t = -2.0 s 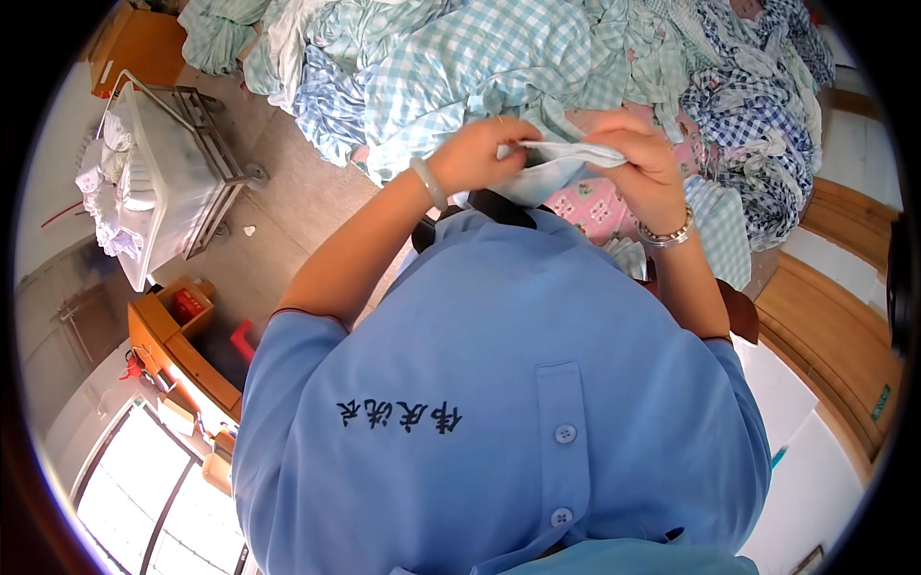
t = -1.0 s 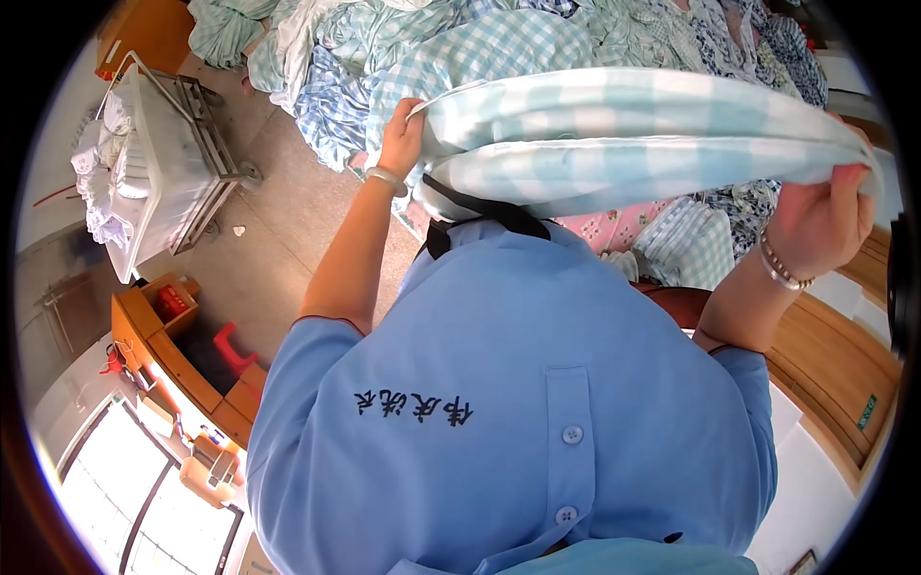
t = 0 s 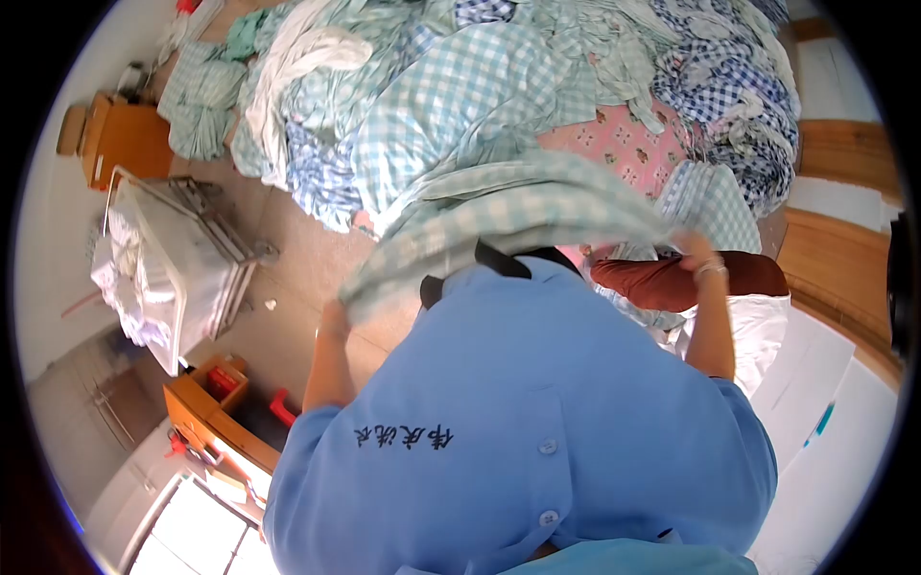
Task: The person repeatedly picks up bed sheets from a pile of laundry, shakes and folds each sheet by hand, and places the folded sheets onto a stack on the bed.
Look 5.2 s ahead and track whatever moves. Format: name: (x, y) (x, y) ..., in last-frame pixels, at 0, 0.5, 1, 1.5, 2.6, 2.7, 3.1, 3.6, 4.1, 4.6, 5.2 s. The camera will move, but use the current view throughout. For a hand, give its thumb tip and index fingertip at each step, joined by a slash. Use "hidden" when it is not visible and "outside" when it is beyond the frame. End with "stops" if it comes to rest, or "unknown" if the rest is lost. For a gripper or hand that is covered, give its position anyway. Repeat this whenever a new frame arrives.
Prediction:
teal and white checked sheet: (504, 208) (556, 151) (833, 110) (582, 62) outside outside outside (425, 1) outside (386, 32) (323, 55)
left hand: (345, 292)/(352, 295) (423, 74)/(413, 65) unknown
right hand: (674, 239)/(673, 239) (676, 171)/(679, 169) unknown

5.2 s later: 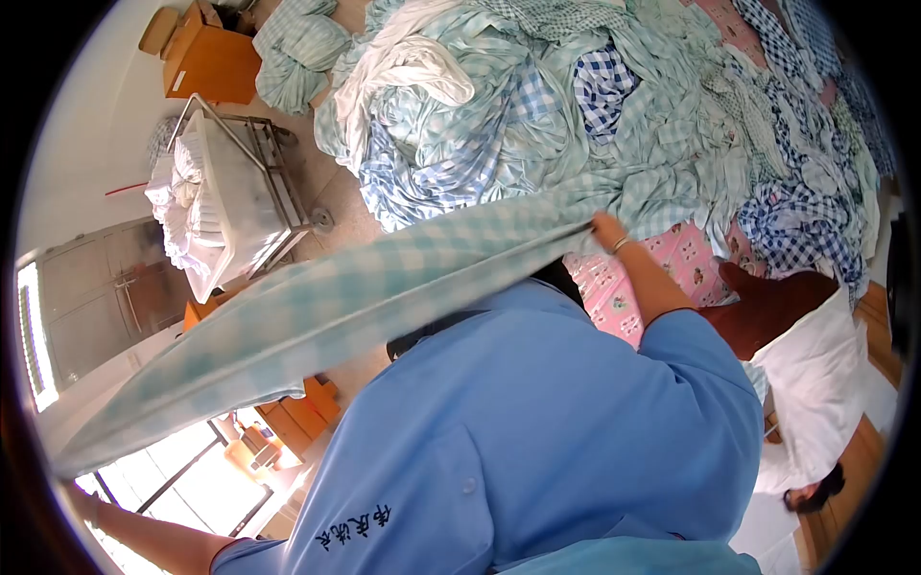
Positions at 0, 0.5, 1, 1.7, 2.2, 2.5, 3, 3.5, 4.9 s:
teal and white checked sheet: (374, 287) (483, 148) (450, 222) (190, 163) (348, 203) (391, 166) (431, 116) (466, 150) (553, 456)
right hand: (593, 226)/(591, 223) (778, 148)/(775, 140) (649, 270)/(651, 264) unknown

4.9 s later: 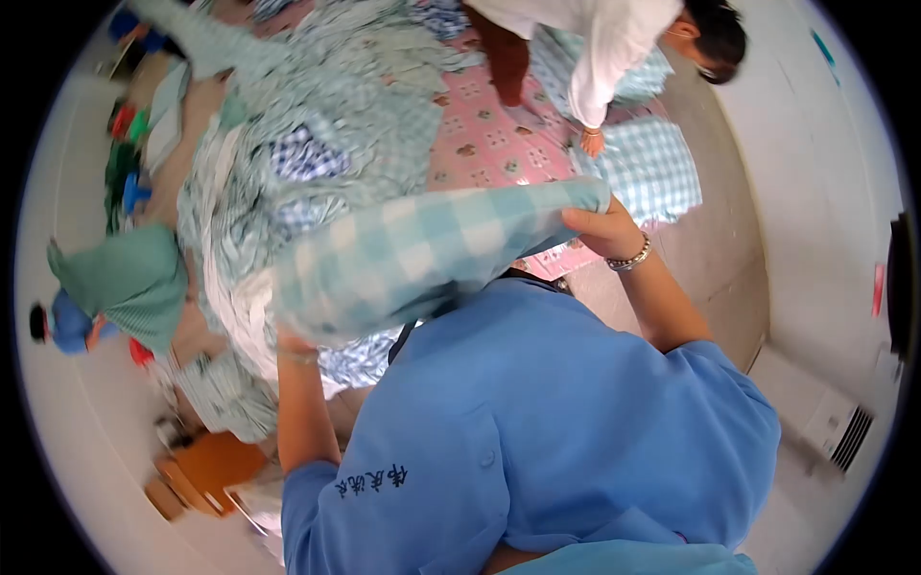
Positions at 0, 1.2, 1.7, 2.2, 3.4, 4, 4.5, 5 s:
teal and white checked sheet: (432, 252) (525, 218) (615, 211) (575, 248) (745, 194) (594, 196) (634, 181) (633, 164)
left hand: (280, 280)/(312, 260) (522, 47)/(542, 52) (757, 15)/(767, 34) (547, 11)/(581, 20) unknown
right hand: (564, 212)/(541, 199) (660, 360)/(658, 339) (838, 368)/(836, 350) (681, 488)/(705, 463) unknown

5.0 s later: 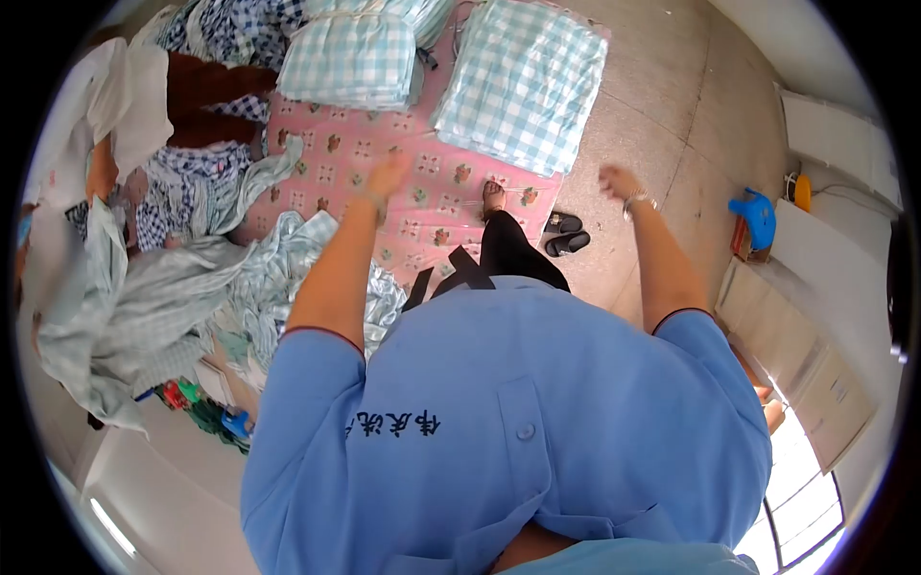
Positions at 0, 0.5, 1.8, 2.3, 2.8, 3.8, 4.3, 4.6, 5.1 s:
light blue and white checked sheet: hidden (390, 375) (390, 375) (372, 412) (382, 453) (337, 473) (376, 440) (386, 437) (389, 473)
left hand: (406, 159)/(406, 158) (346, 365)/(350, 356) (447, 429)/(452, 422) (424, 450)/(429, 443) (439, 458)/(441, 451) (381, 447)/(376, 438) (365, 456)/(355, 455) (384, 449)/(358, 459) (411, 472)/(401, 474)
right hand: (602, 172)/(597, 171) (485, 194)/(487, 191) (334, 373)/(337, 366) (308, 403)/(310, 401) (353, 464)/(353, 459) outside (387, 462)/(348, 455) (364, 472)/(362, 465) outside

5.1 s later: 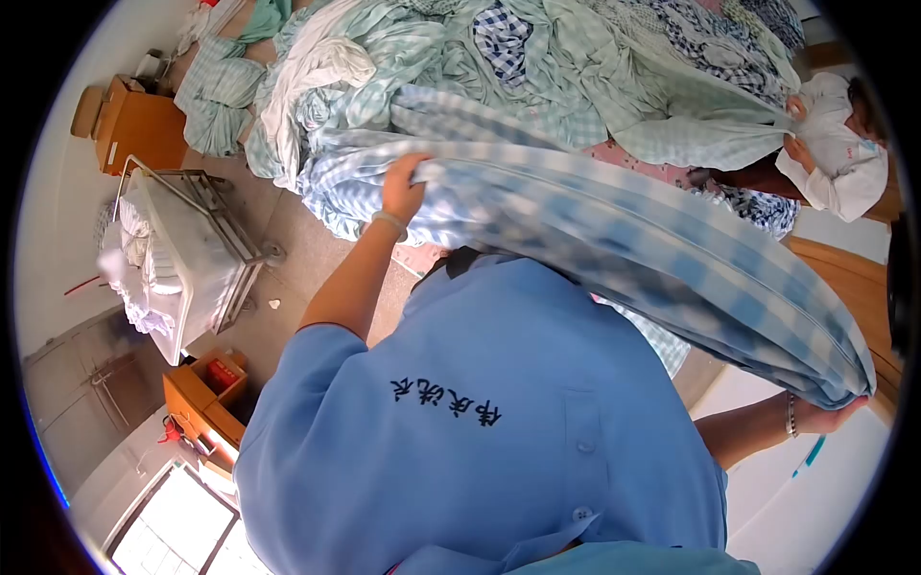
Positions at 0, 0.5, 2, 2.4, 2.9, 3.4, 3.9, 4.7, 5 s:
light blue and white checked sheet: (576, 223) (465, 198) (590, 208) (594, 187) (565, 215) (528, 212) (539, 208) (679, 274) (563, 237)
left hand: (422, 176)/(425, 156) (521, 247)/(509, 246) (474, 181)/(473, 165) (484, 173)/(492, 131) (359, 183)/(354, 165) (512, 202)/(519, 190) (538, 178)/(544, 157) (439, 212)/(451, 199) (508, 199)/(523, 187)
right hand: (862, 402)/(868, 356) (543, 231)/(543, 200) (778, 220)/(764, 211) (790, 191)/(782, 174) (858, 275)/(852, 258) (570, 217)/(565, 196) (571, 203)/(569, 186) unknown

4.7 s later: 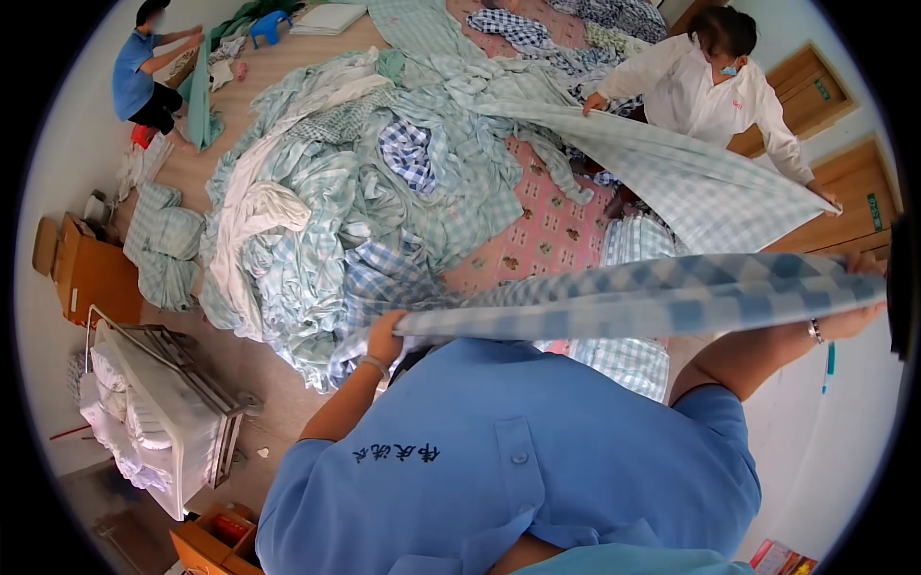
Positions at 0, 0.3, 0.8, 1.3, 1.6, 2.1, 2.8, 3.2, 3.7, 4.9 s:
light blue and white checked sheet: (604, 298) (507, 310) (476, 303) (513, 278) (490, 293) (470, 293) (456, 316) (406, 328) (473, 294) (367, 325)
left hand: (400, 326)/(407, 312) (454, 297)/(462, 283) (407, 308)/(410, 298) (409, 278)/(411, 263) (474, 315)/(481, 298) (367, 296)/(368, 288) (391, 302)/(416, 306) (357, 271)/(364, 271) (449, 277)/(464, 274) (304, 322)/(309, 317)
right hand: (873, 289)/(868, 263) (554, 295)/(546, 270) (541, 300)/(530, 292) (619, 247)/(621, 212) (522, 309)/(521, 304) (577, 285)/(571, 282) (461, 372)/(462, 367) (462, 372)/(452, 368) (496, 260)/(487, 253) (446, 290)/(441, 277)

